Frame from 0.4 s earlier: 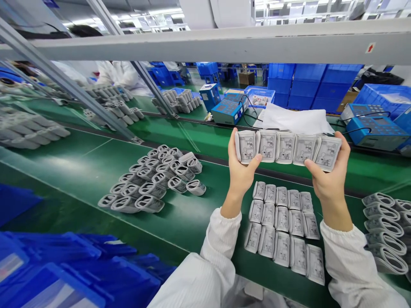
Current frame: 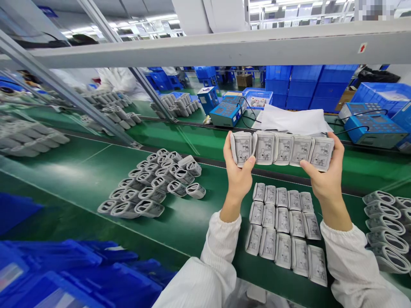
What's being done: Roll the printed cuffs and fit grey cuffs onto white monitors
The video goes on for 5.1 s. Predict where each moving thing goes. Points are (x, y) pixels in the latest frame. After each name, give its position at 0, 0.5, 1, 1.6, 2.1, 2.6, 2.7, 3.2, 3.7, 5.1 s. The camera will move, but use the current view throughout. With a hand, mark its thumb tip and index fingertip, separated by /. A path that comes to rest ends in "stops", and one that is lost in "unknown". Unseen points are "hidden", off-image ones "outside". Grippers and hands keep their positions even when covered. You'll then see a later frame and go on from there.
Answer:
row of five grey printed cuffs: (283, 149) (282, 149) (283, 149) (282, 150) (281, 150) (281, 151) (281, 151) (280, 151) (281, 150) (274, 149)
left hand: (254, 155)/(228, 132) (252, 153)/(231, 133) (254, 156)/(231, 132) (263, 159)/(231, 130) (253, 157)/(233, 132) (250, 157)/(233, 132) (251, 157)/(234, 132) (252, 156)/(235, 132) (250, 157)/(236, 134) (253, 155)/(231, 133)
right hand: (298, 163)/(328, 133) (300, 164)/(323, 136) (300, 164)/(325, 134) (301, 165)/(327, 135) (303, 163)/(321, 136) (304, 162)/(317, 136) (303, 163)/(317, 136) (301, 163)/(318, 136) stops

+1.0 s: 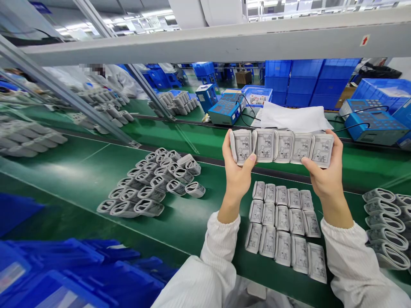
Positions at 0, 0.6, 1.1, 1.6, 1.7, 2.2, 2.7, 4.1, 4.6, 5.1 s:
row of five grey printed cuffs: (283, 146) (286, 147) (287, 148) (290, 148) (290, 148) (290, 148) (291, 148) (291, 146) (290, 146) (286, 146)
left hand: (253, 154)/(229, 130) (262, 158)/(229, 128) (252, 155)/(231, 130) (249, 155)/(232, 130) stops
right hand: (300, 162)/(325, 132) (301, 163)/(327, 132) (303, 161)/(321, 133) (304, 160)/(317, 133) (303, 160)/(317, 133) (301, 161)/(318, 133) (303, 160)/(318, 134) (294, 166)/(317, 136) (288, 171)/(313, 142) (288, 171)/(313, 143)

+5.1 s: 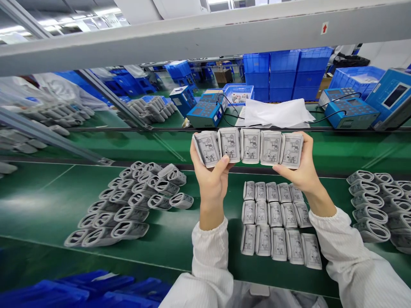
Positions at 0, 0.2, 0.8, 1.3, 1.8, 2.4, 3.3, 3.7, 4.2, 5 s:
row of five grey printed cuffs: (250, 145) (249, 146) (252, 145) (253, 145) (258, 144) (263, 167) (241, 189) stops
row of five grey printed cuffs: (272, 192) (272, 192) (272, 192) (272, 192) (272, 192) (272, 192) (266, 190) (259, 164) (278, 148) (277, 152)
left hand: (229, 155)/(200, 134) (228, 154)/(199, 134) (229, 155)/(199, 133) (228, 154)/(200, 133) (229, 155)/(201, 134) (249, 169)/(245, 152) (242, 174)/(236, 170) (223, 157)/(243, 154) (246, 169)/(241, 145) (240, 163)/(235, 142)
right hand: (271, 167)/(292, 136) (271, 167)/(292, 136) (272, 166)/(291, 135) (278, 168)/(293, 135) (275, 166)/(292, 137) (287, 164)/(295, 154) (286, 186)/(291, 172) (293, 160)/(315, 141) (317, 145)/(331, 139) (311, 146)/(324, 129)

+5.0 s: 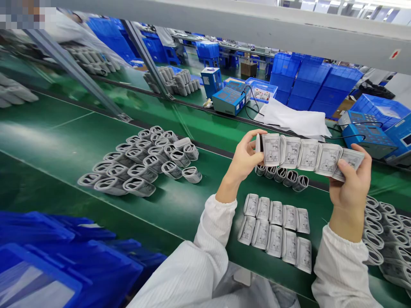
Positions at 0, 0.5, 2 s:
row of five grey printed cuffs: (308, 155) (309, 155) (299, 151)
left hand: (265, 156)/(266, 135) (269, 152)/(265, 132) (275, 149)/(261, 125)

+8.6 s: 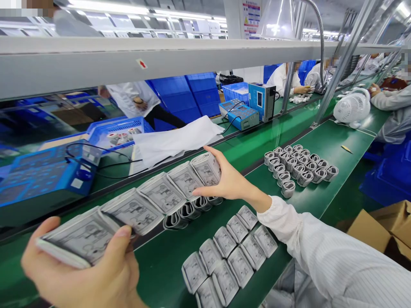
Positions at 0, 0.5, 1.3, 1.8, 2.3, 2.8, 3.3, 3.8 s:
row of five grey printed cuffs: (164, 193) (163, 194) (172, 188) (172, 187) (167, 188) (167, 189) (164, 191) (160, 192)
right hand: (188, 201)/(202, 147) (188, 199)/(202, 147) (194, 183)/(208, 145) (196, 182)/(208, 146) (195, 181)/(205, 149) (195, 182)/(203, 149) (194, 184)/(204, 148) (205, 161)/(202, 147)

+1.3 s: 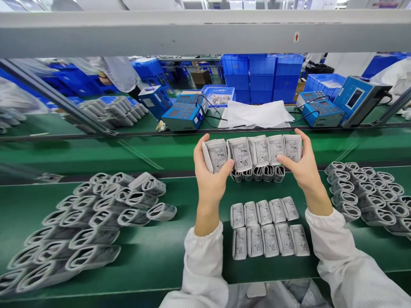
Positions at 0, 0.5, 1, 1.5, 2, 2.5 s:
right hand: (276, 156)/(293, 130) (276, 156)/(293, 130) (279, 155)/(290, 132) (280, 156)/(289, 132) (278, 157)/(290, 131) (296, 143)/(289, 130)

